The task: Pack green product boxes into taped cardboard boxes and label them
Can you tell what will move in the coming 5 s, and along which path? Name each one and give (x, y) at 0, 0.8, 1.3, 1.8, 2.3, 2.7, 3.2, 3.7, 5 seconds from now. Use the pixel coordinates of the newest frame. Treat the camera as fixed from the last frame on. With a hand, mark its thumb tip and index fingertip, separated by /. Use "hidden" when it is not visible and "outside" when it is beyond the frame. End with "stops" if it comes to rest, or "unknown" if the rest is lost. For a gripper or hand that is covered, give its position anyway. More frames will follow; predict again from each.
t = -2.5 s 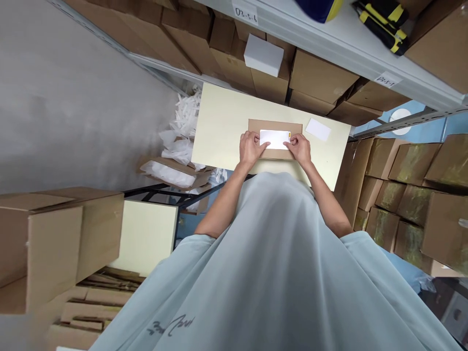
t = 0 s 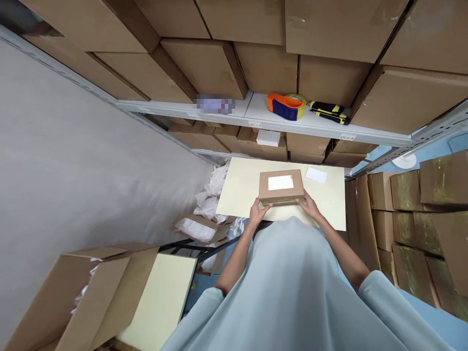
small taped cardboard box with white label: (282, 186) (306, 227) (355, 338) outside hidden hidden outside outside hidden
left hand: (273, 202)/(267, 195) (281, 222)/(278, 218) (318, 290)/(314, 279) outside/(391, 349) outside outside outside outside outside
right hand: (297, 194)/(298, 188) (316, 226)/(316, 224) (362, 323)/(357, 312) outside unknown

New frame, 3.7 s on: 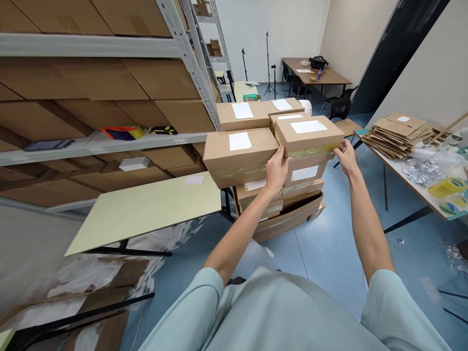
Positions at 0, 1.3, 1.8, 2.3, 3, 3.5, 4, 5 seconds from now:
small taped cardboard box with white label: (309, 136) (266, 142) hidden hidden hidden hidden hidden hidden
left hand: (289, 157)/(286, 142) (187, 223)/(188, 208) outside unknown
right hand: (329, 146)/(336, 142) (236, 197)/(254, 178) outside outside unknown

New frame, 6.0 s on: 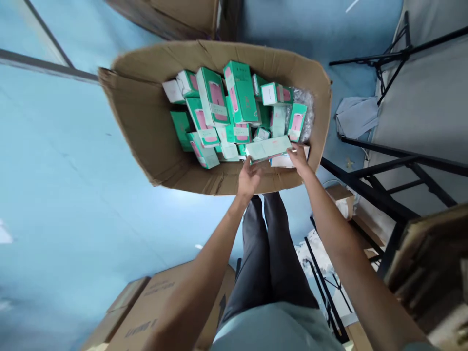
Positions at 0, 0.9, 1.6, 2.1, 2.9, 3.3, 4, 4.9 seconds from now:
green product box with pink picture: (268, 148) (343, 344) outside outside outside outside outside outside
left hand: (264, 167)/(253, 155) outside/(314, 342) outside outside outside outside outside outside
right hand: (285, 148)/(286, 146) outside outside outside outside outside outside outside

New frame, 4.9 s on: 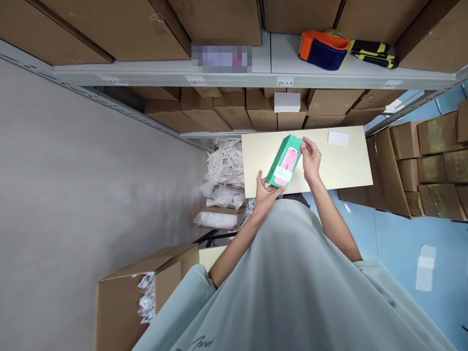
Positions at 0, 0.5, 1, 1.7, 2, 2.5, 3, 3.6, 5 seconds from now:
green product box with pink picture: (284, 163) (279, 168) (275, 170) (269, 170) (266, 164) (266, 164) (256, 161) (268, 165) (238, 190)
left hand: (285, 186)/(265, 170) (274, 183)/(270, 178) (280, 186)/(269, 181) (271, 189)/(264, 183) (274, 185)/(261, 180) (264, 183)/(262, 175) (269, 182)/(256, 176) (259, 181)/(265, 176) (243, 160)/(251, 166)
right hand: (304, 140)/(299, 138) (280, 140)/(283, 136) (283, 140)/(284, 132) (283, 138)/(284, 133) (273, 141)/(287, 122) (279, 137)/(285, 125) (267, 138)/(279, 121) (284, 137)/(285, 128) (252, 209)/(246, 202)

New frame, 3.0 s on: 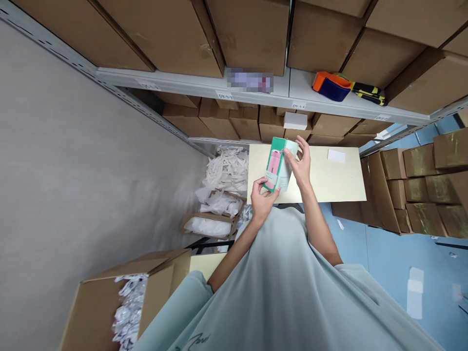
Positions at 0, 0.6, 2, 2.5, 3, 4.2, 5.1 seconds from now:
green product box with pink picture: (280, 165) (287, 169) (263, 188) (278, 166) (273, 180) (256, 158) (260, 155)
left hand: (280, 188)/(267, 181) (271, 186)/(275, 183) (255, 167)/(261, 173) (265, 186)/(261, 177) (272, 167)/(267, 158) (258, 169)/(256, 172) outside/(217, 349)
right hand: (285, 148)/(293, 136) (297, 149)/(296, 143) (261, 211)/(258, 204) (287, 155)/(291, 149) (276, 179)/(268, 190) (261, 151)/(257, 147) (221, 305)/(219, 304)

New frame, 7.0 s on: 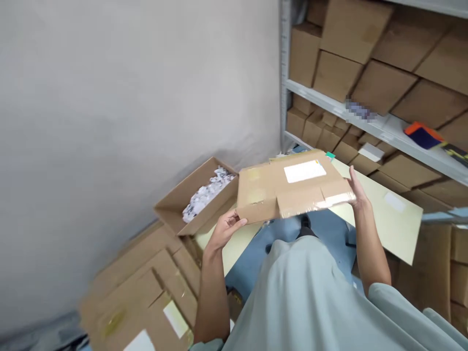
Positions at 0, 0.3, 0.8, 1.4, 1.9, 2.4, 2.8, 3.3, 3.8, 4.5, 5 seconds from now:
foldable cardboard carton with old tape and label: (294, 185) (341, 188) (378, 186) (374, 190) (375, 188) (367, 182) (367, 180) (369, 180) (362, 184) (363, 186) (362, 182)
left hand: (247, 220)/(247, 214) (307, 190)/(302, 188) (352, 170)/(348, 162) (361, 179)/(356, 174) (355, 182)/(359, 178) (364, 181)/(361, 183) (367, 178)/(362, 156) (363, 179)/(366, 159) (359, 173)/(355, 174) (356, 171)/(351, 166) (357, 168)/(349, 161)
right hand: (346, 165)/(328, 178) (383, 191)/(374, 190) (421, 199)/(410, 197) (408, 202)/(396, 201) (403, 198)/(399, 198) (375, 195)/(375, 190) (379, 187)/(397, 181) (378, 188)/(405, 179) (380, 187)/(387, 182) (384, 192)/(391, 192) (384, 184)/(389, 180)

